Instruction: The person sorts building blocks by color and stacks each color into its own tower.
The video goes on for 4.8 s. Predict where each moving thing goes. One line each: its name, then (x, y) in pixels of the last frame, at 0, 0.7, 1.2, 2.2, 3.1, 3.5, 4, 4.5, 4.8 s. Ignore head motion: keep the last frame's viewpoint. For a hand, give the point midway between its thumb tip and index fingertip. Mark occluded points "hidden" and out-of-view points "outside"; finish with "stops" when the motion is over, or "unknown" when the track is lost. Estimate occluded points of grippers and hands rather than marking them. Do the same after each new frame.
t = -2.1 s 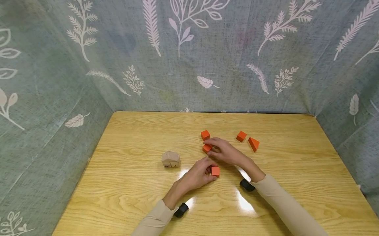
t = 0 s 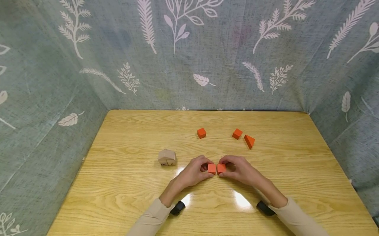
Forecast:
orange cube block: (237, 134) (237, 134) (237, 134) (236, 135) (237, 134) (236, 135) (234, 140) (230, 143) (228, 147)
right hand: (215, 171) (213, 172) (215, 165) (227, 137) (231, 134) (229, 135) (228, 140) (224, 144) (223, 148)

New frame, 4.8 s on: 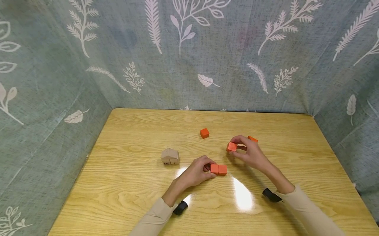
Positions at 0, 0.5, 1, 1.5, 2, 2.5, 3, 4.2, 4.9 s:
orange cube block: (232, 147) (225, 157) (218, 164) (216, 166) stops
right hand: (226, 148) (219, 158) (212, 166) (209, 169) (209, 169) (209, 168) (209, 170) (211, 150) (205, 135)

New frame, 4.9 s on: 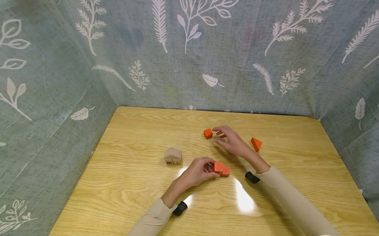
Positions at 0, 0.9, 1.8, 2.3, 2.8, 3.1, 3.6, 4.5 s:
orange cube block: (208, 134) (211, 134) (223, 146) (228, 154) (230, 163) (228, 166) stops
right hand: (209, 135) (204, 135) (218, 148) (223, 156) (224, 165) (222, 168) (221, 170) (230, 159)

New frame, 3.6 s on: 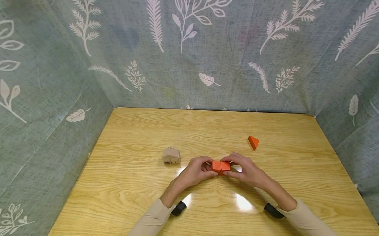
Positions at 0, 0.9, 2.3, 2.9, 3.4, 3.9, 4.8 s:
orange triangular block: (253, 142) (253, 142) (253, 140) (251, 141) (249, 143) (244, 144) (228, 157)
right hand: (218, 169) (228, 157) (251, 140) (248, 142) (244, 144) (239, 146) (224, 159)

